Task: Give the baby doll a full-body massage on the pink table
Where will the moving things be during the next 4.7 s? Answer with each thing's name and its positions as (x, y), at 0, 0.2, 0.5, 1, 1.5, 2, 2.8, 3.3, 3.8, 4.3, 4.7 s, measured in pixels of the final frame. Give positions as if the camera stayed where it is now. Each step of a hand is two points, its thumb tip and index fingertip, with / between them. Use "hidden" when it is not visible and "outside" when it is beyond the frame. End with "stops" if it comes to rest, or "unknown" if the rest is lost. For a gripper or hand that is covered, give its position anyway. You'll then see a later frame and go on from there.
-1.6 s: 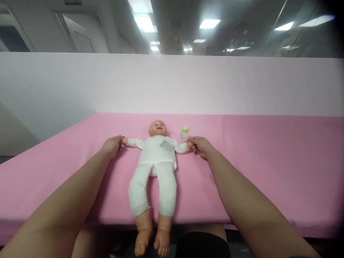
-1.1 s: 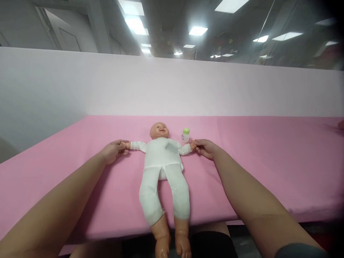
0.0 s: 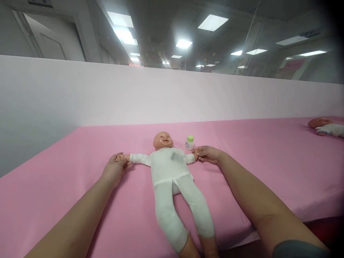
left hand: (128, 159)/(123, 154) (129, 159)/(126, 156) (128, 156)/(126, 158) (126, 160)/(124, 154) (129, 158)/(127, 161) (126, 161)/(124, 156) (129, 160)/(128, 160) stops
right hand: (197, 155)/(193, 153) (196, 154)/(193, 153) (196, 154)/(194, 154) (199, 154)/(197, 154) (197, 154)/(199, 158) (200, 155)/(197, 156) (199, 154)/(196, 153) (200, 159)/(199, 158) (199, 153)/(197, 154) (198, 156)/(201, 157) (198, 149)/(199, 152)

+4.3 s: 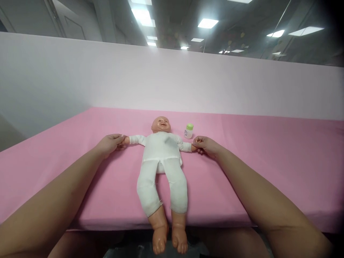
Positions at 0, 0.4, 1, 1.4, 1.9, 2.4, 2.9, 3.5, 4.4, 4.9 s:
left hand: (127, 136)/(128, 139) (126, 140)/(127, 138) (129, 140)/(129, 140) (127, 138)/(128, 139) (129, 141)/(129, 141) (128, 140)/(128, 140) (128, 144)/(127, 142) (128, 145)/(126, 143) (129, 143)/(127, 141) (133, 139)/(132, 138)
right hand: (192, 143)/(196, 145) (194, 137)/(195, 140) (193, 142)/(197, 144) (195, 138)/(195, 141) (193, 145)/(196, 144) (195, 141)/(193, 142) (194, 143)/(193, 143) (194, 143)/(193, 142) (196, 140)/(195, 135) (194, 140)/(192, 137)

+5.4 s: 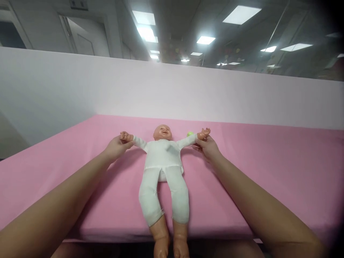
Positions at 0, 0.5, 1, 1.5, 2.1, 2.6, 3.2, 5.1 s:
right hand: (194, 139)/(196, 133) (176, 157)/(164, 152) (183, 146)/(182, 138) (192, 144)/(193, 143) (180, 155)/(171, 150) (188, 144)/(190, 138) (192, 145)/(195, 142) (190, 142)/(197, 134)

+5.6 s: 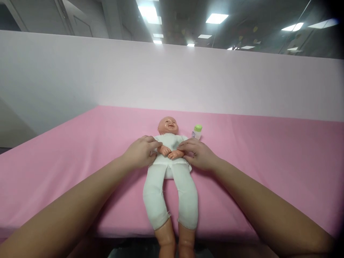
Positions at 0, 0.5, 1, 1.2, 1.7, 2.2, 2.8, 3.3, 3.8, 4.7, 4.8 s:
left hand: (155, 154)/(163, 147) (139, 134)/(136, 132) (135, 133)/(131, 132) (150, 138)/(149, 132) (158, 150)/(165, 145) (133, 135)/(129, 133) (147, 136)/(141, 126) (156, 150)/(163, 147) (138, 134)/(132, 126) (139, 134)/(132, 127) (147, 137)/(141, 130)
right hand: (183, 154)/(177, 152) (205, 134)/(211, 128) (203, 136)/(211, 128) (190, 143)/(191, 133) (183, 153)/(177, 149) (204, 136)/(209, 134) (196, 138)/(199, 128) (182, 154)/(175, 153) (199, 136)/(203, 124) (202, 135)/(207, 123) (197, 137)/(202, 123)

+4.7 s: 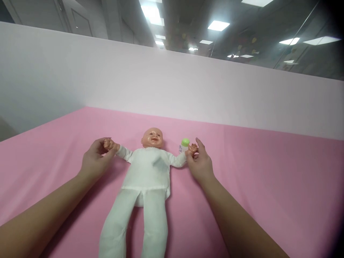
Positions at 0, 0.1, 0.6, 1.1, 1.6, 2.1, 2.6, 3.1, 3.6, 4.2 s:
left hand: (117, 149)/(111, 141) (125, 154)/(121, 146) (135, 171)/(145, 168) (134, 164)/(135, 156) (117, 149)/(114, 143) (110, 149)/(106, 147) (129, 159)/(127, 149) (134, 166)/(137, 161) (108, 151)/(104, 142) (137, 167)/(143, 159)
right hand: (188, 153)/(195, 140) (182, 157)/(189, 141) (161, 179)/(155, 182) (169, 167)/(173, 154) (188, 153)/(198, 146) (193, 157)/(201, 148) (167, 172)/(166, 164) (170, 172)/(167, 160) (192, 157)/(197, 155) (168, 173)/(165, 167)

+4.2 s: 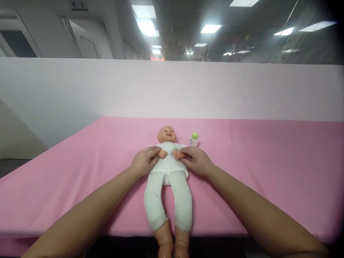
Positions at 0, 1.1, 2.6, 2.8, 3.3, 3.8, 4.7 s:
left hand: (159, 155)/(162, 149) (135, 148)/(128, 143) (136, 143)/(130, 138) (134, 146)/(130, 147) (137, 145)/(132, 141) (157, 161)/(164, 154) (133, 144)/(128, 148)
right hand: (183, 158)/(180, 153) (202, 147)/(206, 143) (201, 143)/(206, 135) (202, 147)/(205, 144) (199, 144)/(205, 138) (182, 161)/(175, 156) (202, 148)/(205, 143)

